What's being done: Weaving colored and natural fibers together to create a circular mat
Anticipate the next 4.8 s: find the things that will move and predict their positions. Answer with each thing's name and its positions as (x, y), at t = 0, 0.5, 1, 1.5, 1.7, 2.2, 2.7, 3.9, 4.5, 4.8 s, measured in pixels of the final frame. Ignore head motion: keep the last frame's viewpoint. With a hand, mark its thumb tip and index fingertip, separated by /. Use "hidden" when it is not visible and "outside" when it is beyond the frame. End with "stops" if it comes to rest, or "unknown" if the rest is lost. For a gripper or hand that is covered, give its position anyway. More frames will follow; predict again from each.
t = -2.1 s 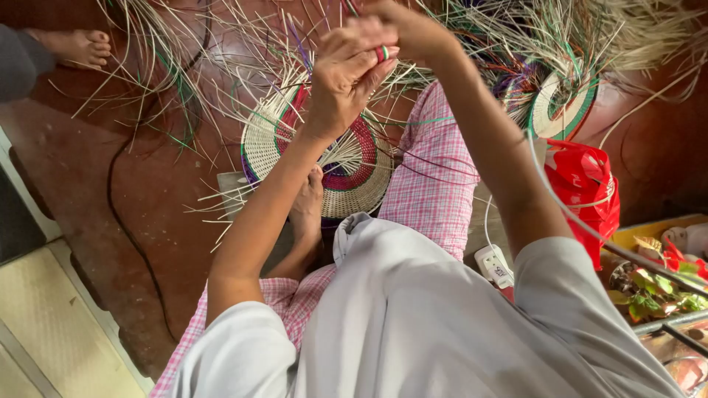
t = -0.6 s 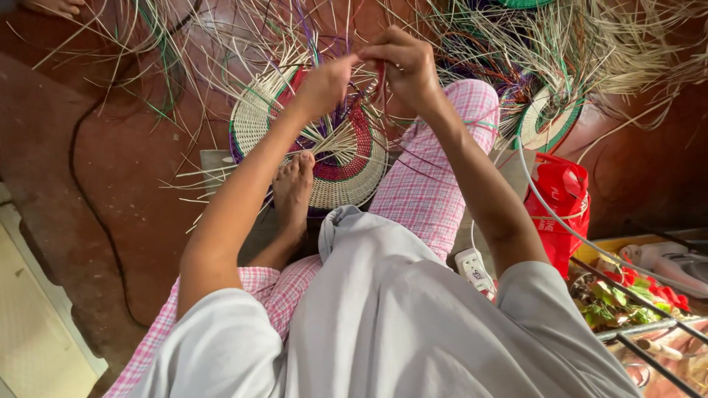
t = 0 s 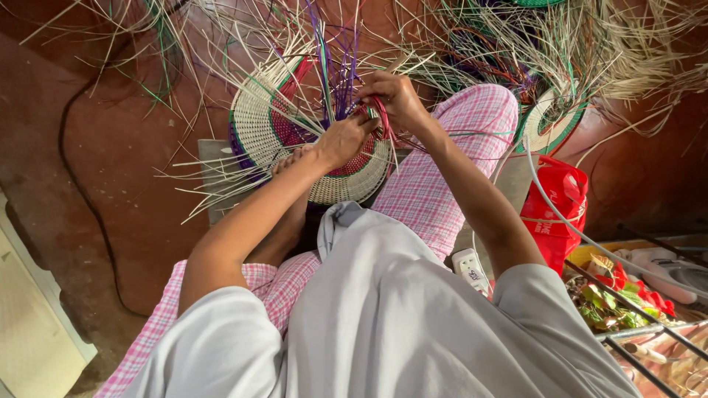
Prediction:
left hand: (372, 125)/(375, 127) (355, 118)/(356, 106) (348, 115)/(352, 115) (359, 115)/(361, 112) (364, 113)/(364, 106) (357, 117)/(364, 98) (361, 116)/(363, 101) outside/(309, 43) (364, 102)/(353, 113) (336, 53)/(337, 66)
right hand: (364, 96)/(357, 95) (350, 104)/(351, 102) (370, 106)/(374, 100) (369, 110)/(362, 105) (373, 104)/(370, 102) (365, 102)/(367, 93) (377, 105)/(367, 102) (383, 102)/(360, 86) (369, 99)/(366, 96) (371, 113)/(365, 110)

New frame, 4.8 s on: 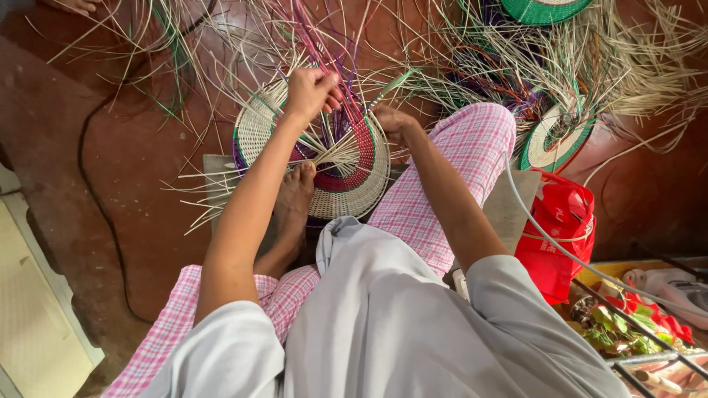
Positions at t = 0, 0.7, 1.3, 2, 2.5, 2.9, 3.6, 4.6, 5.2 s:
round woven mat with red, green and purple bands: (313, 148) (310, 154) (288, 23) (407, 43) (428, 65) (418, 36) (364, 79) (375, 101) (393, 56)
left hand: (335, 74)/(337, 86) (257, 111)/(251, 113) outside/(188, 26) (307, 42)/(314, 39) (337, 35)/(338, 34) (297, 107)/(318, 109) (301, 135)/(292, 125) (308, 169)/(301, 153) (385, 279)/(399, 236)
right hand: (372, 129)/(366, 126) (376, 177)/(386, 137) (473, 174)/(453, 154) (513, 101)/(521, 81) (499, 100)/(509, 89) (452, 108)/(450, 100) (432, 139)/(449, 116) (484, 128)/(519, 93) (461, 97)/(449, 97)

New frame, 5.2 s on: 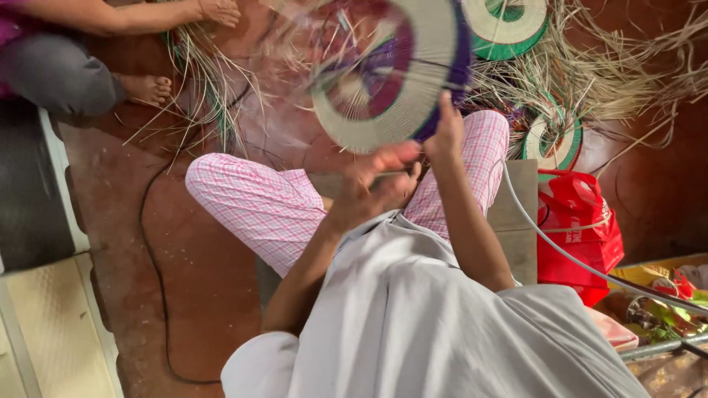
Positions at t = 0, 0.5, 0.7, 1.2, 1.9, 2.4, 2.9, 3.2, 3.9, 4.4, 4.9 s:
round woven mat with red, green and purple bands: (389, 72) (398, 88) (400, 95) (367, 152) (367, 167) stops
left hand: (404, 175)/(410, 145) (409, 276)/(405, 282) (299, 127)/(299, 114) (283, 123)/(298, 117) (310, 149)/(321, 121) (349, 232)/(335, 242) (346, 146)/(327, 158) (353, 144)/(309, 96) (348, 147)/(346, 123) (355, 152)/(356, 119) (350, 138)/(347, 124)
right hand: (445, 90)/(438, 96) (437, 148)/(428, 139) (434, 160)/(427, 150) (468, 161)/(499, 144) (382, 106)/(358, 99) (376, 102)/(354, 97) (371, 112)/(353, 99) (368, 116)/(353, 99) (399, 130)/(383, 127) (399, 133)/(379, 114) (384, 128)/(372, 112)

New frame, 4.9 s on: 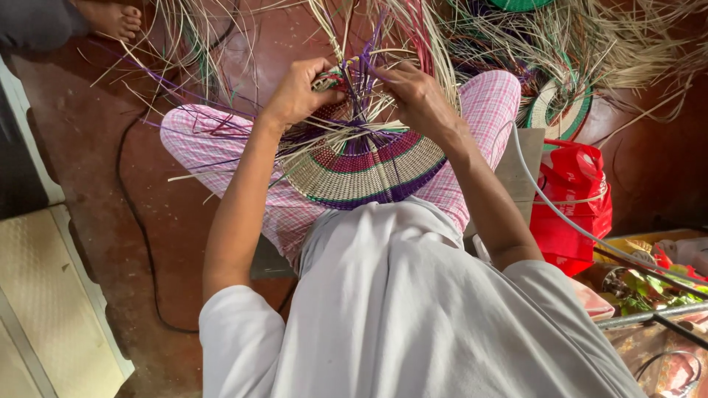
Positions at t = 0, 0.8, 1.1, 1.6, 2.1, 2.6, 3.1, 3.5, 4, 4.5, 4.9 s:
round woven mat with red, green and purple bands: (363, 129) (371, 128) (371, 127) (374, 129) (375, 130) (374, 130) (372, 123) (383, 126) (370, 129) (350, 133) (351, 127)
left hand: (348, 96)/(345, 78) (316, 92)/(313, 98) (284, 68)/(258, 43) (371, 80)/(359, 97) (381, 100)/(371, 106) (370, 121)/(369, 118) (393, 162)/(390, 157) (411, 153)/(390, 149) (346, 84)/(349, 97) (333, 100)/(328, 111) (334, 91)/(331, 97)
right hand: (387, 85)/(375, 66) (453, 87)/(451, 74) (456, 92)/(455, 77) (458, 98)/(460, 83) (453, 97)/(455, 80) (454, 98)/(455, 83) (426, 120)/(428, 121) (404, 151)/(400, 155) (394, 143)/(400, 153) (378, 141)/(386, 150) (430, 130)/(431, 133)

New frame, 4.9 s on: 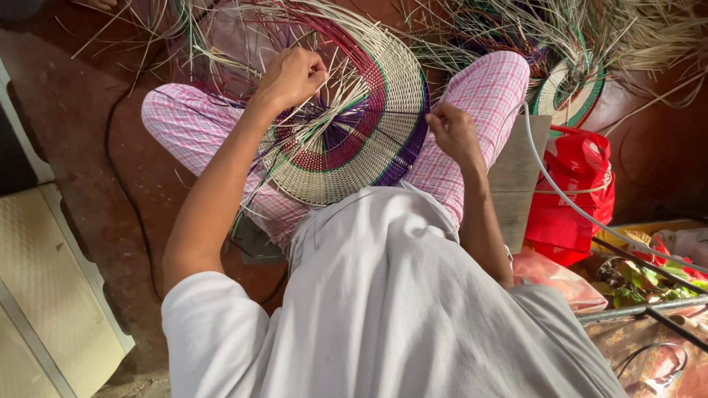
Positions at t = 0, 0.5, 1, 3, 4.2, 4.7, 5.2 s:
round woven mat with red, green and purple bands: (345, 114) (337, 118) (341, 118) (348, 98) (370, 118) stops
left hand: (327, 75)/(323, 81) (319, 82)/(314, 88) (317, 80)/(331, 74) (214, 7)/(209, 38) (449, 62)/(455, 56) (475, 75)/(463, 69) (461, 64)/(447, 65)
right hand: (430, 118)/(430, 121) (421, 122)/(428, 130) (426, 123)/(433, 131) (454, 87)/(454, 95) (477, 50)/(475, 52) (634, 3)/(633, 10) (653, 21)/outside

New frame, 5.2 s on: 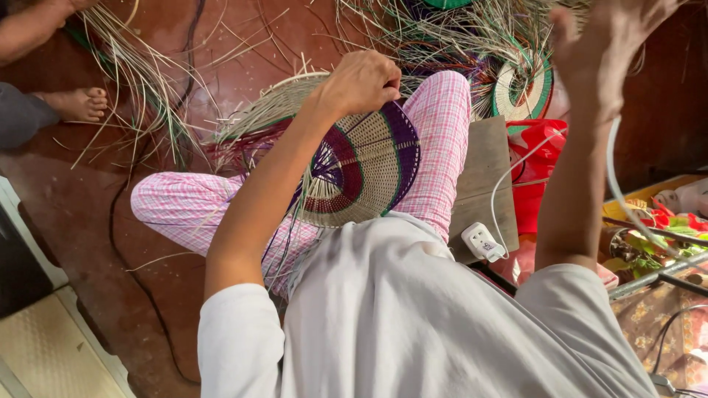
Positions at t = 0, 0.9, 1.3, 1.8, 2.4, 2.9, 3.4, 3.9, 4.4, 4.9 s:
left hand: (399, 93)/(386, 97) (402, 102)/(399, 97) (402, 105)/(399, 102) (402, 103)/(398, 103) (404, 105)/(403, 104) (404, 105)/(402, 102) (403, 104)/(402, 103) (400, 101)/(400, 98) (404, 102)/(400, 96) (408, 108)/(399, 98)
right hand: (529, 25)/outside (535, 16)/(534, 37) (468, 63)/(457, 63) (414, 88)/(408, 83) (409, 94)/(406, 90) (408, 101)/(404, 94) (401, 106)/(400, 96) (403, 111)/(398, 103) (421, 179)/(411, 196) (360, 220)/(362, 241)

